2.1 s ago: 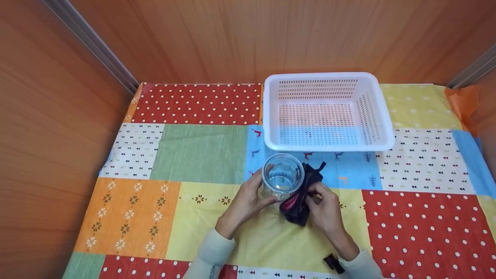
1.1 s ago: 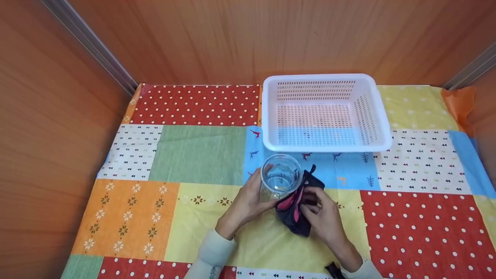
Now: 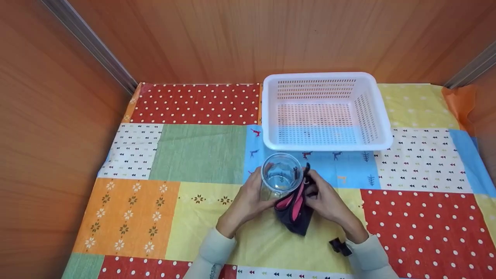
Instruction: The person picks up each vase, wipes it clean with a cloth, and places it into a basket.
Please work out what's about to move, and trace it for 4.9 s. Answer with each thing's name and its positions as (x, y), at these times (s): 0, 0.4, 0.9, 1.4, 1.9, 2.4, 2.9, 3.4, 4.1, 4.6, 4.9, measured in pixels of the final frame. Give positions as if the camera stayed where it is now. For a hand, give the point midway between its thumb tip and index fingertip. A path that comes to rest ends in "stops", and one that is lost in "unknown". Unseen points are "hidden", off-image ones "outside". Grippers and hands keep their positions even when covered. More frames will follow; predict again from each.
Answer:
clear glass vase: (281, 181) (280, 181) (280, 181) (280, 181) (281, 181) (281, 182) (276, 175) (274, 148) (297, 116) (303, 114) (305, 117)
black and pink cloth: (297, 207) (298, 206) (312, 216) (328, 233) (322, 216) stops
left hand: (272, 181) (272, 181) (273, 181) (274, 181) (276, 180) (278, 181) (276, 176) (276, 149) (291, 117) (302, 116) (306, 119)
right hand: (298, 185) (298, 188) (318, 204) (315, 210) (303, 212) (304, 222) (304, 222) (303, 222) (307, 218) (314, 215) (327, 207)

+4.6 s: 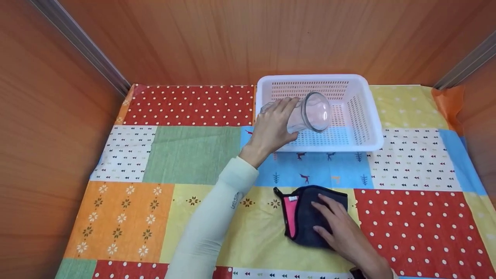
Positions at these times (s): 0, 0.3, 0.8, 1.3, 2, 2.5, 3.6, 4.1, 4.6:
clear glass vase: (297, 115) (299, 118) (300, 122) (300, 119) (304, 120) stops
left hand: (296, 117) (300, 120) (301, 123) (302, 119) (310, 119) stops
right hand: (309, 216) (321, 207) (347, 197) (353, 172) (345, 150) stops

